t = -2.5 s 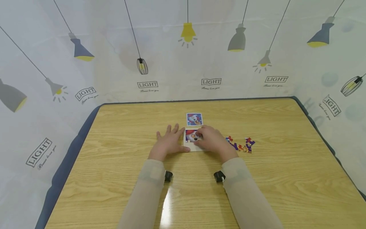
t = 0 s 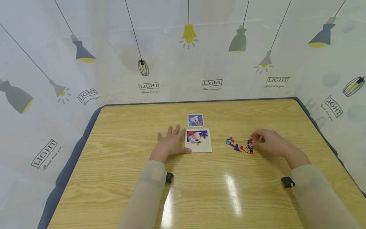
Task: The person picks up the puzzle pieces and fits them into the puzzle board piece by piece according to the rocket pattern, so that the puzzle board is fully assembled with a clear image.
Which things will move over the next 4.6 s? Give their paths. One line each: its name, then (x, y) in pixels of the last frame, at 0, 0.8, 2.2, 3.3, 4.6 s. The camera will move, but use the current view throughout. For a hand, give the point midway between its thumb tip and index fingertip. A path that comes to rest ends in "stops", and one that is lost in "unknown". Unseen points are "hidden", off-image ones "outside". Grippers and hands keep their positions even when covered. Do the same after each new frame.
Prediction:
purple and red puzzle piece with a white patch: (251, 141) (250, 140) (251, 140) (221, 138) (206, 138)
right hand: (248, 140) (250, 138) (250, 140) (222, 139) (207, 139)

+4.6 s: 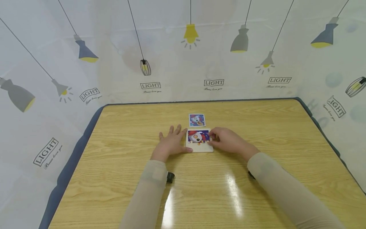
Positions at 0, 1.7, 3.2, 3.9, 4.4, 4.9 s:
light blue and red corner puzzle piece: hidden hidden (231, 141) (229, 141) (220, 136) (209, 134)
right hand: (208, 139) (204, 140) (230, 140) (227, 140) (219, 136) (209, 135)

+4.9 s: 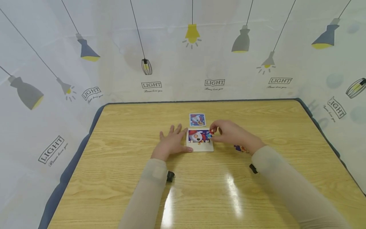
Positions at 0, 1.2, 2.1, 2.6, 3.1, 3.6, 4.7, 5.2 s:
light blue and red corner puzzle piece: (210, 134) (192, 145) stops
dark blue and orange edge puzzle piece: (239, 148) (239, 148) (239, 148) (239, 148) (239, 148) (239, 148) (233, 148) (231, 148)
right hand: (209, 135) (194, 144) (192, 144) (192, 143) (208, 132) (229, 139) (229, 148) (229, 148)

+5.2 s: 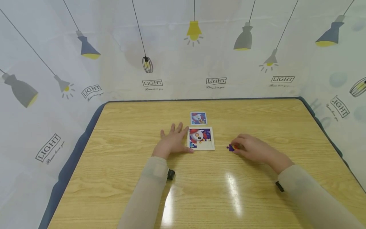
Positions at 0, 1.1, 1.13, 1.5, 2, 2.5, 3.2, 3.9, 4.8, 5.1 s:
dark blue and orange edge puzzle piece: (233, 147) (200, 144) stops
right hand: (231, 147) (201, 143) (200, 143) (199, 143) (199, 143) (199, 143) (198, 144) (198, 143) (209, 138) (224, 137)

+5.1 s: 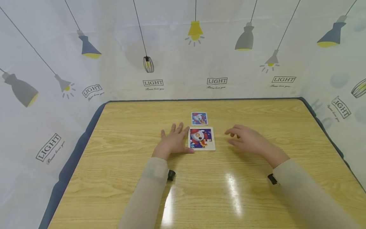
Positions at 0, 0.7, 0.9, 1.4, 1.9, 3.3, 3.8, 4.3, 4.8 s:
purple and yellow corner puzzle piece: (253, 149) (253, 149) (253, 149) (253, 149) (253, 148) (228, 144) (214, 143) (209, 144) (209, 144)
right hand: (225, 137) (247, 144) (248, 145) (248, 147) (248, 148) (225, 143) (212, 141) (207, 143) (207, 143)

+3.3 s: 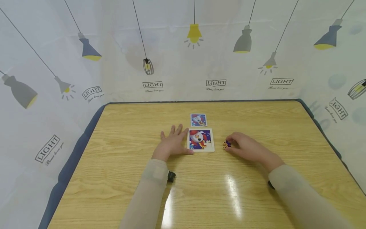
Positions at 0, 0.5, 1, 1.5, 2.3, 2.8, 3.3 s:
purple and yellow corner puzzle piece: (227, 145) (213, 144) (208, 145) stops
right hand: (224, 144) (211, 142) (206, 144) stops

